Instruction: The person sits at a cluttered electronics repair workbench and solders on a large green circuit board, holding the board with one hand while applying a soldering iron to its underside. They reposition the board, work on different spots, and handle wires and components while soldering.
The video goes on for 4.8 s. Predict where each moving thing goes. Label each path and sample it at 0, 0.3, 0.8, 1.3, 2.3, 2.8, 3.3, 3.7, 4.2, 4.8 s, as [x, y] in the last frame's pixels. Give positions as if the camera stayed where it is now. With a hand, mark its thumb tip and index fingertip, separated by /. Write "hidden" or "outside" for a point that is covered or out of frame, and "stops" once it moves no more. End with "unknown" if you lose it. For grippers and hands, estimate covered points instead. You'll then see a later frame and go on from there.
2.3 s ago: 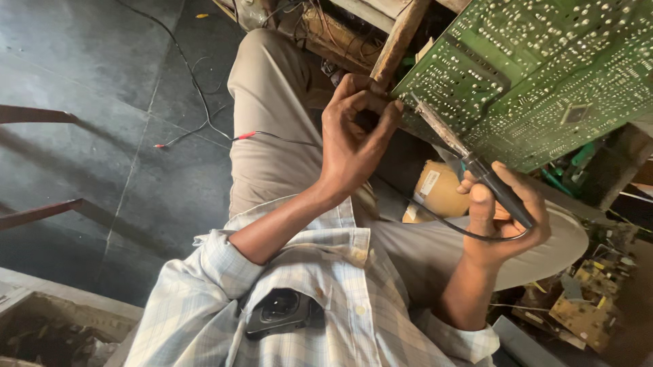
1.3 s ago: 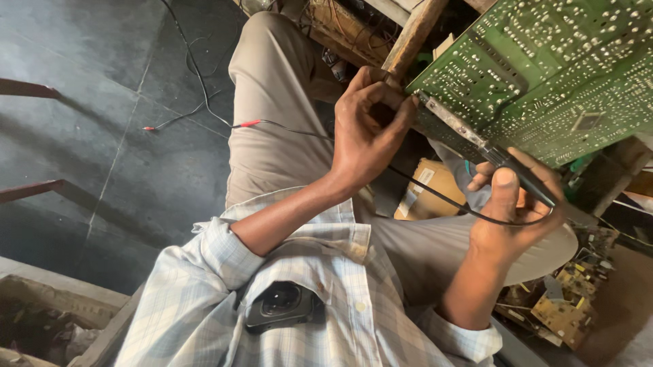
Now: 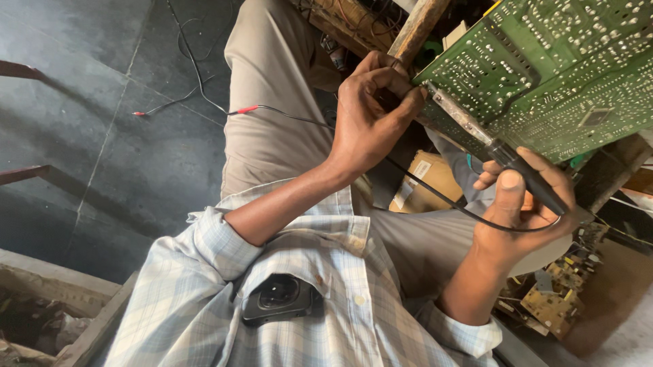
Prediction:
right hand: [509, 176]/[523, 159] [499, 177]/[518, 161] [507, 167]/[523, 156] [503, 169]/[525, 156] [497, 181]/[518, 166] [516, 183]/[533, 168] [507, 177]/[532, 164] [516, 172]/[537, 159] [514, 176]/[540, 163] [512, 170]/[538, 154]

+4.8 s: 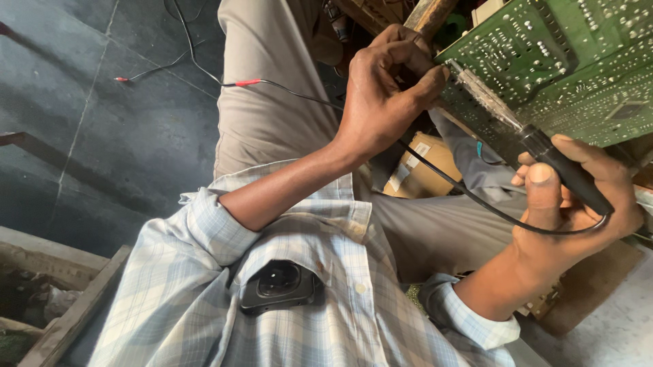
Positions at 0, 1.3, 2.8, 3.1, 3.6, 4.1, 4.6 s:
black-handled soldering iron: [532, 138] [553, 125] [550, 163] [537, 188] [492, 203] [446, 177] [424, 152]
left hand: [440, 73]/[425, 84] [441, 73]/[424, 85] [439, 68]/[424, 84] [434, 69]/[423, 84] [421, 76]/[418, 82] [410, 88]/[409, 80] [398, 94]/[398, 81]
right hand: [537, 165]/[564, 148] [564, 153]/[587, 133] [553, 196]/[580, 184] [538, 228]/[574, 208] [499, 230]/[514, 213] [452, 193]/[463, 182] [425, 168]/[437, 152]

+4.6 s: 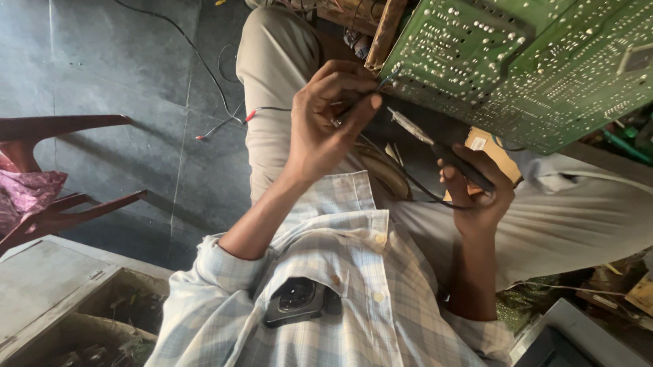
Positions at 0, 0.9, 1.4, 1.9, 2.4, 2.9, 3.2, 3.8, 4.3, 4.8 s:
black-handled soldering iron: [441, 150] [321, 103] [395, 157] [471, 212] [474, 182] [472, 179] stops
left hand: [373, 102]/[372, 90] [289, 116]/[287, 111] [117, 90]/[89, 75] [447, 220]/[456, 204] [456, 197]/[457, 178] [459, 193]/[451, 178] [461, 190]/[451, 176] [466, 189]/[454, 179] stops
right hand: [445, 166]/[457, 146] [340, 147]/[321, 120] [416, 192]/[404, 177] outside/[644, 118] outside/[651, 111] [639, 132]/[637, 103] [645, 133]/[644, 107] outside [571, 175]/[584, 173] [590, 172]/[599, 168]

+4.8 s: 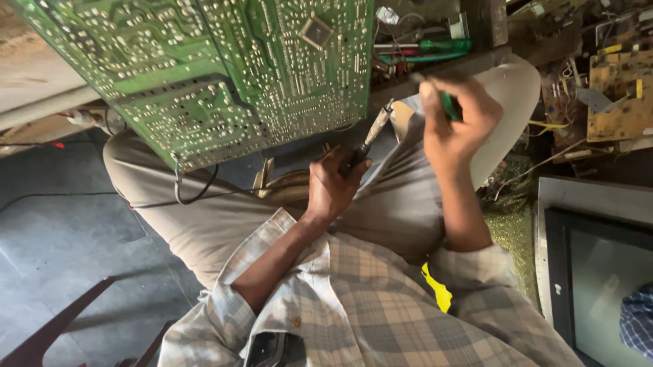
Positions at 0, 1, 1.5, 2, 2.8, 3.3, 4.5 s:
small green-handled blade tool: [445, 101] [434, 112] [440, 101] [434, 100] [420, 101] [426, 101] [429, 115]
left hand: [367, 160]/[356, 158] [370, 162]/[351, 165] [371, 164]/[356, 164] [370, 163]/[355, 165] [371, 165]/[355, 168] stops
right hand: [423, 94]/[425, 86] [414, 97]/[418, 91] [418, 96]/[416, 90] [405, 97]/[408, 92] [404, 95]/[403, 91] stops

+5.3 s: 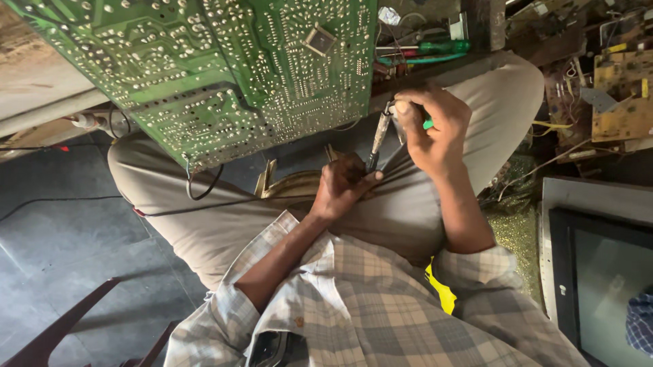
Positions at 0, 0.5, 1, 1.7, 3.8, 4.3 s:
black-handled soldering iron: [374, 155] [365, 156] [362, 157] [342, 187] [226, 113] [123, 144]
left hand: [380, 175]/[361, 179] [371, 166]/[355, 167] [369, 167]/[353, 170] [371, 192]/[355, 181] outside [58, 111]/outside
right hand: [402, 101]/[402, 94] [405, 112]/[405, 107] [411, 115]/[404, 105] [430, 33]/[433, 24] [262, 142]/[265, 108] [163, 163]/[142, 140]

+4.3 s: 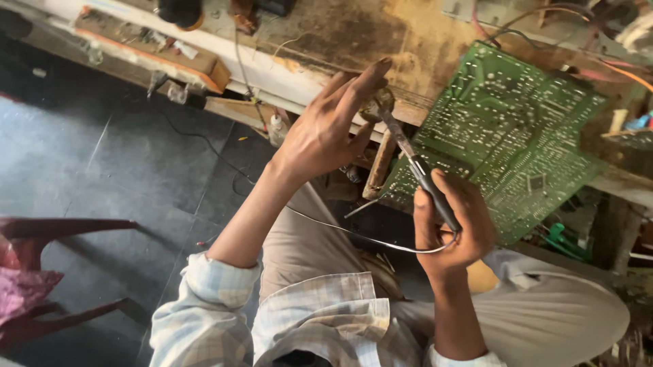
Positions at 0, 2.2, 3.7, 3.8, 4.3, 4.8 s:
black-handled soldering iron: [417, 166] outside outside outside outside outside
small round yellow flux tin: [377, 104] [391, 46] stops
left hand: [366, 124]/[378, 59] outside [596, 163]/[603, 149] [597, 162]/[600, 149] [599, 162]/[598, 155] [598, 163]/[595, 156]
right hand: [422, 189]/[438, 172] outside outside outside outside outside

